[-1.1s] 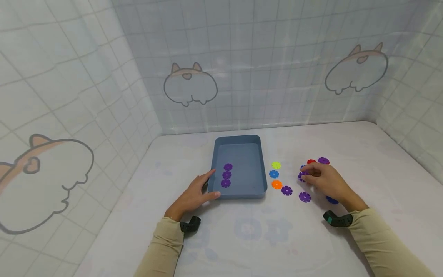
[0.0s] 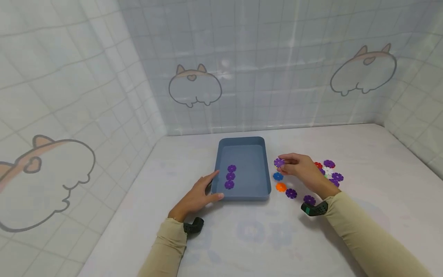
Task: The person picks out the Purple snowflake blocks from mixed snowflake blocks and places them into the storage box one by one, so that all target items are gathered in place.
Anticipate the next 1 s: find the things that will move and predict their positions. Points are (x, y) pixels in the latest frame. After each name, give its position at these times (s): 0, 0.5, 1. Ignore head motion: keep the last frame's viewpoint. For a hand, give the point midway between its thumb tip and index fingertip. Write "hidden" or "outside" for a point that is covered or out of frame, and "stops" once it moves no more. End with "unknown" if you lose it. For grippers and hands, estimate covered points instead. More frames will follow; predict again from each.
purple snowflake block: (279, 162) (251, 154) (242, 157)
right hand: (275, 162) (247, 155) (237, 156)

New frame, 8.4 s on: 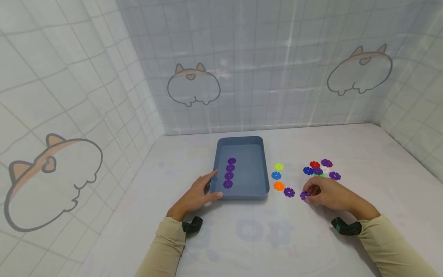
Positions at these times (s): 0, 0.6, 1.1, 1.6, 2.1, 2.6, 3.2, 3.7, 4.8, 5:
purple snowflake block: (305, 196) (303, 195) (294, 181) (272, 166) (249, 152) (239, 151) (236, 154) (235, 153) stops
right hand: (300, 199) (300, 197) (289, 181) (268, 164) (244, 151) (235, 151) (232, 153) (230, 153) (230, 150) (232, 148)

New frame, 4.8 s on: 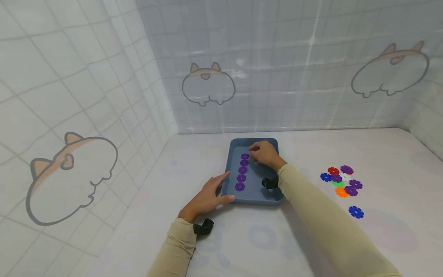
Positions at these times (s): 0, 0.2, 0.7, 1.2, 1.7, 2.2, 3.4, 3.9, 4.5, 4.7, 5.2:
purple snowflake block: (305, 200) (305, 200) (305, 200) (305, 200) (305, 200) (304, 199) (268, 173) (256, 178) (253, 184) stops
right hand: (244, 152) (246, 150) (266, 154) (290, 176) (300, 194) (299, 201) (264, 172) (251, 178) (248, 185) stops

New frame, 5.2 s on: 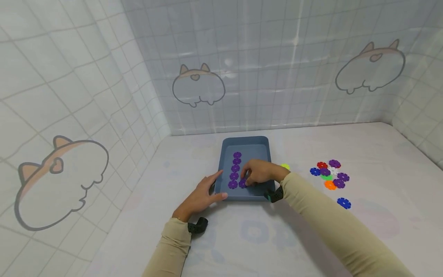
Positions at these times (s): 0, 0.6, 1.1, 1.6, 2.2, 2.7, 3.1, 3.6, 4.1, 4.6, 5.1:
purple snowflake block: (339, 183) (339, 183) (339, 183) (339, 183) (339, 183) (339, 181) (339, 181) (332, 170) (304, 169) (273, 164) (256, 165)
right hand: (238, 183) (245, 171) (285, 170) (326, 170) (338, 181) (333, 185) (334, 184) (326, 169) (300, 169) (269, 164) (251, 165)

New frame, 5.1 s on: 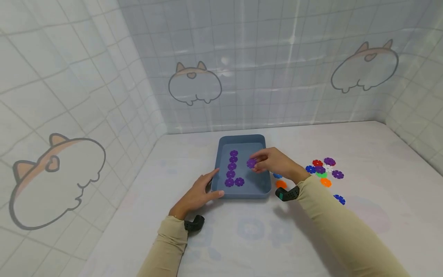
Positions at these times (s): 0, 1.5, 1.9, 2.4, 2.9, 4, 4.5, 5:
purple snowflake block: (252, 163) (241, 172) stops
right hand: (247, 163) (237, 172) (236, 172) (236, 172) (236, 166) (275, 161) (303, 159) (327, 161)

